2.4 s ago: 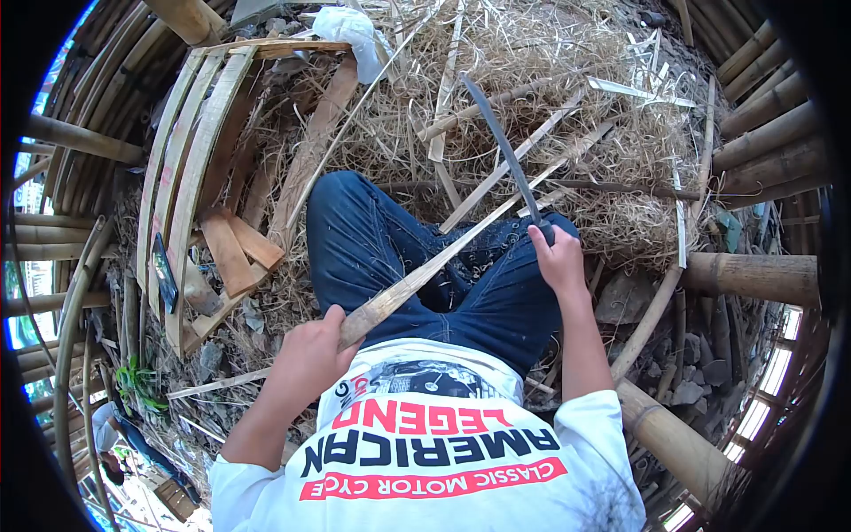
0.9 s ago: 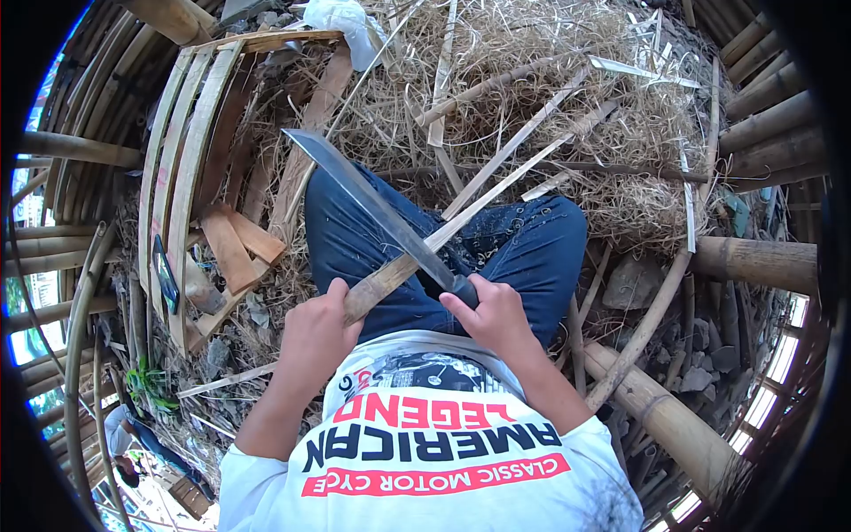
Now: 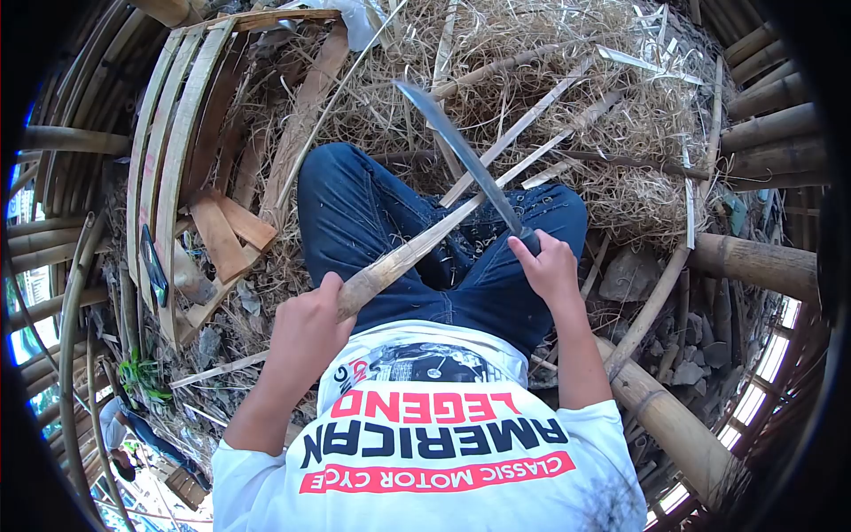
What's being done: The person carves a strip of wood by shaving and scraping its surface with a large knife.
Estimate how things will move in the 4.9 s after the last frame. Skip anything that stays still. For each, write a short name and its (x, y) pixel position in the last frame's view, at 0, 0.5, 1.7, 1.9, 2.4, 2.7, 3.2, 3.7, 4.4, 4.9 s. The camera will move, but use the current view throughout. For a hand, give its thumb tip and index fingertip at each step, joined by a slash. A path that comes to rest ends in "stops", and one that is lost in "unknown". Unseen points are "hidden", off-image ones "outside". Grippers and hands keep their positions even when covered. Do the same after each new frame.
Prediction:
large knife with black handle: (473, 162) (543, 135) (416, 199) (436, 185) (543, 139) (476, 158) (413, 208) (460, 175) (445, 169) (436, 173)
left hand: (352, 316)/(337, 295) (335, 331)/(320, 307) (361, 315)/(342, 302) (356, 318)/(336, 305) (344, 339)/(326, 323) (359, 331)/(341, 327) (370, 331)/(355, 334) stops
right hand: (510, 237)/(529, 252) (562, 201)/(572, 215) (471, 276)/(501, 281) (487, 262)/(510, 271) (561, 201)/(568, 222) (509, 241)/(527, 255) (471, 281)/(498, 281) (501, 252)/(521, 260) (498, 242)/(526, 247) (487, 251)/(515, 257)

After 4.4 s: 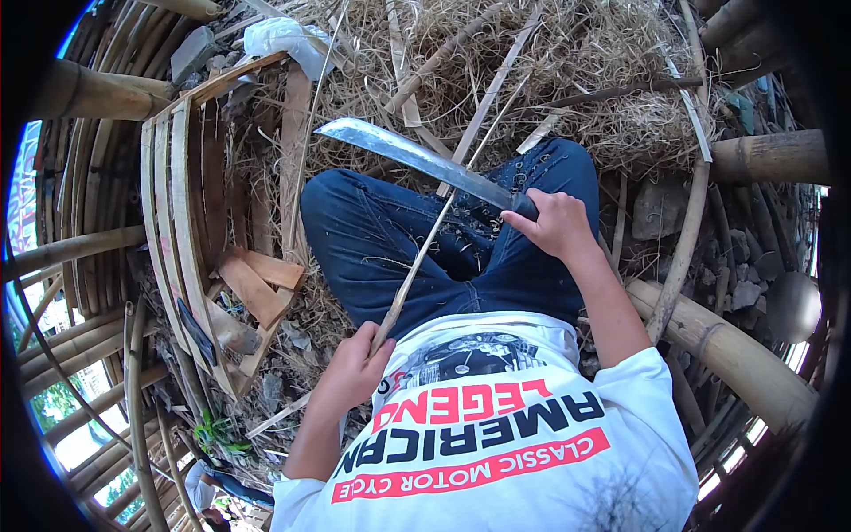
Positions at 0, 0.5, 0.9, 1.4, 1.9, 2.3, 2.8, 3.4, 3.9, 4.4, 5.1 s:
large knife with black handle: (428, 162) (419, 170) (444, 147) (536, 84) (495, 120) (379, 252) (439, 156) (497, 94) (456, 154) (397, 240) (492, 131)
long tapered bamboo strip: (439, 223) (443, 224) (449, 219) (453, 230) (448, 211) (462, 215) (461, 217) (450, 239) (456, 217) (467, 215) (466, 233)
left hand: (392, 343)/(381, 347) (396, 340)/(383, 346) (400, 343)/(388, 350) (389, 369)/(384, 371) (396, 345)/(386, 349) (427, 359)/(407, 352) (427, 373)/(406, 361) (404, 403)/(398, 382) (411, 379)/(392, 365) (432, 370)/(413, 355) (413, 427)/(397, 402)
right hand: (502, 217)/(535, 212) (492, 229)/(525, 226) (508, 202)/(537, 205) (575, 141)/(586, 156) (533, 184)/(558, 197) (454, 301)/(487, 290) (493, 211)/(523, 217) (538, 140)/(561, 154) (508, 213)/(542, 217) (475, 291)/(508, 283) (540, 179)/(566, 189)

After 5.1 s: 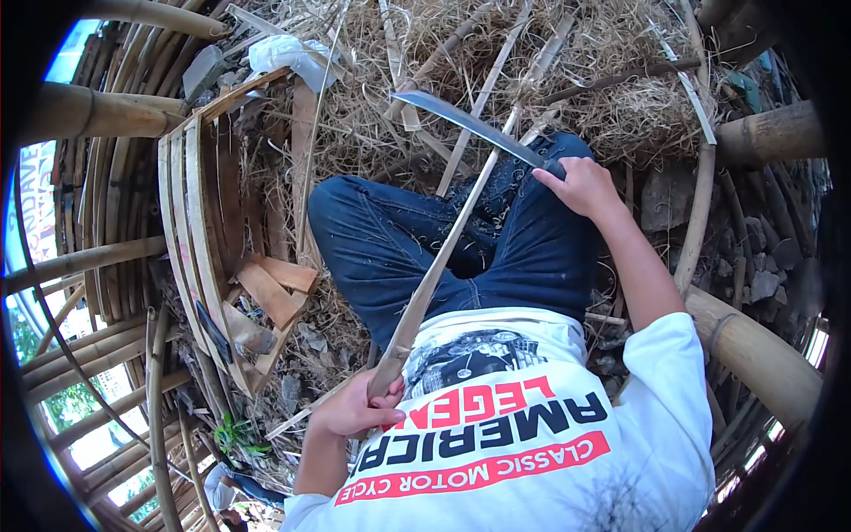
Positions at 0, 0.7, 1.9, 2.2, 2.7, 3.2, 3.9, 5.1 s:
large knife with black handle: (484, 129) (387, 250) (481, 123) (494, 99) (466, 137) (385, 274) (396, 276) (466, 187)
long tapered bamboo strip: (457, 229) (466, 220) (459, 244) (453, 251) (451, 246) (469, 230) (469, 239) (464, 244)
left hand: (407, 419)/(392, 394) (417, 396)/(404, 369) (403, 425)/(397, 399) (399, 425)/(391, 398) (406, 412)/(396, 388) (402, 412)/(404, 381) (418, 417)/(415, 385) (409, 420)/(410, 389)
right hand: (534, 172)/(564, 182) (466, 299)/(503, 290) (530, 163)/(562, 172) (536, 140)/(566, 151) (506, 189)/(543, 195) (465, 315)/(499, 300) (478, 308)/(512, 291) (529, 234)/(562, 232)

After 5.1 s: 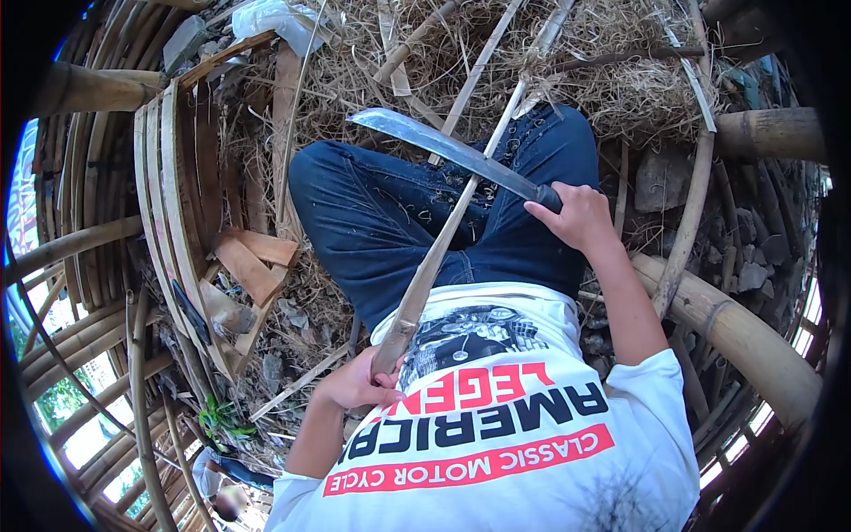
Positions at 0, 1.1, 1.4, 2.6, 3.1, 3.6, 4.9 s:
large knife with black handle: (460, 153) (512, 83) (513, 84) (545, 78) (543, 83) (543, 91) (521, 89)
long tapered bamboo strip: (457, 213) (447, 222) (451, 214) (469, 192) (460, 192) (427, 187) (408, 168)
left hand: (399, 403)/(400, 369) (385, 410)/(380, 378) (385, 400)/(381, 369) (383, 382)/(384, 355) (389, 384)/(386, 359) (354, 350)/(343, 338) (329, 308)/(319, 299)
right hand: (526, 205)/(559, 205) (557, 137)/(582, 148) (554, 137)/(584, 150) (588, 121)/(594, 158) (580, 138)/(581, 146) (578, 137)/(568, 147) (562, 145)/(549, 156)

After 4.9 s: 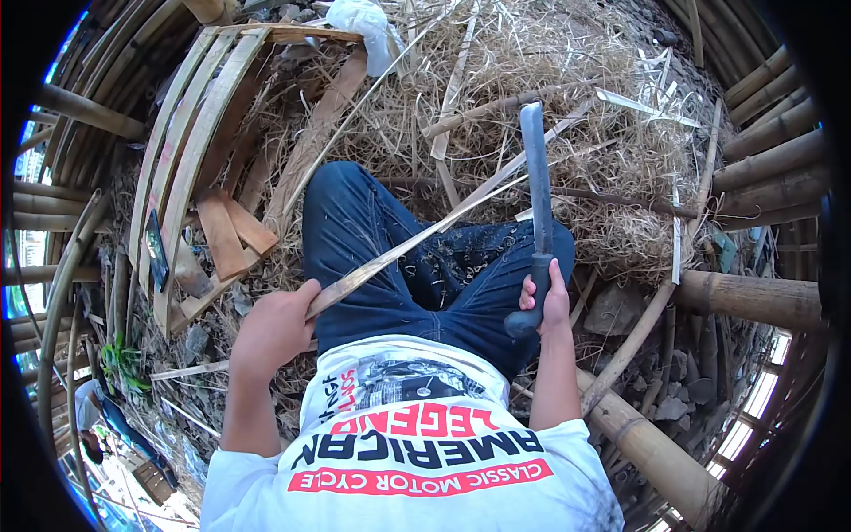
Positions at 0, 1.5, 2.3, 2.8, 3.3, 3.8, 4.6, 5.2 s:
large knife with black handle: (540, 202) (506, 207) (525, 202) (520, 196) (528, 191) (497, 196) (513, 195) (490, 204)
long tapered bamboo strip: (432, 230) (423, 221) (446, 213) (449, 212) (453, 211) (455, 210) (455, 212) (450, 217)
left hand: (312, 316)/(307, 304) (322, 300)/(317, 286) (326, 289)/(323, 269) unknown
right hand: (551, 259)/(537, 263) (527, 264)/(510, 264) (536, 255)/(511, 260) (546, 249)/(523, 257) (536, 241)/(514, 247) (527, 248)/(500, 252) (527, 248)/(499, 249) (517, 256)/(489, 278)

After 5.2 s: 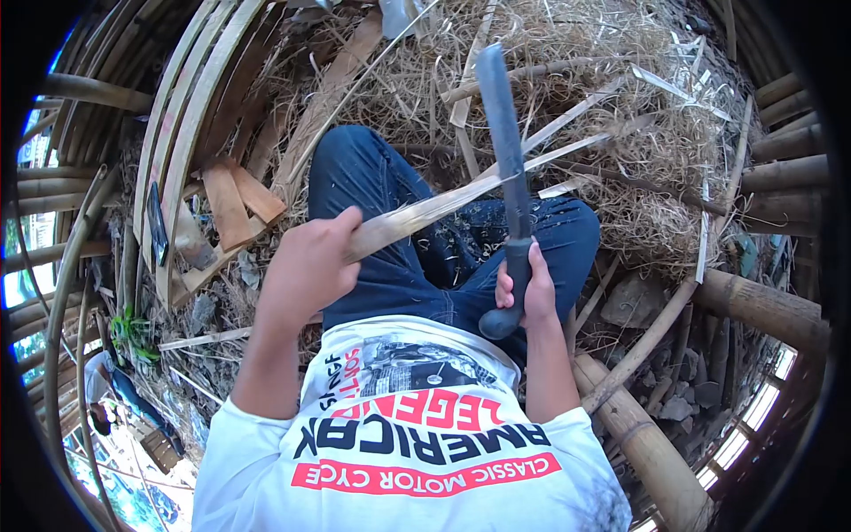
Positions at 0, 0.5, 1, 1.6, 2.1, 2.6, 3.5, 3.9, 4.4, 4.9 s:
large knife with black handle: (513, 178) (519, 182) (508, 185) (501, 183) (499, 184) (507, 186) (473, 189) (391, 209) (500, 178) (507, 187)
long tapered bamboo strip: (468, 192) (467, 191) (467, 186) (460, 189) (457, 189) (456, 192) (455, 196) (490, 209) (484, 235) (475, 246)
left hand: (348, 258)/(350, 230) (356, 255)/(356, 228) (360, 252)/(360, 223) (364, 248)/(358, 225) (364, 246)/(357, 224) (362, 250)/(359, 228) (383, 265)/(370, 243) (396, 287)/(383, 268) (388, 311)/(380, 293) (395, 315)/(387, 303)
right hand: (541, 238)/(508, 261) (536, 244)/(505, 245) (528, 250)/(496, 251) (522, 249)/(499, 254) (520, 247)/(494, 249) (527, 246)/(493, 254) (469, 298)/(486, 270) (470, 310)/(478, 282) (536, 273)/(548, 261) (520, 262)/(534, 257)

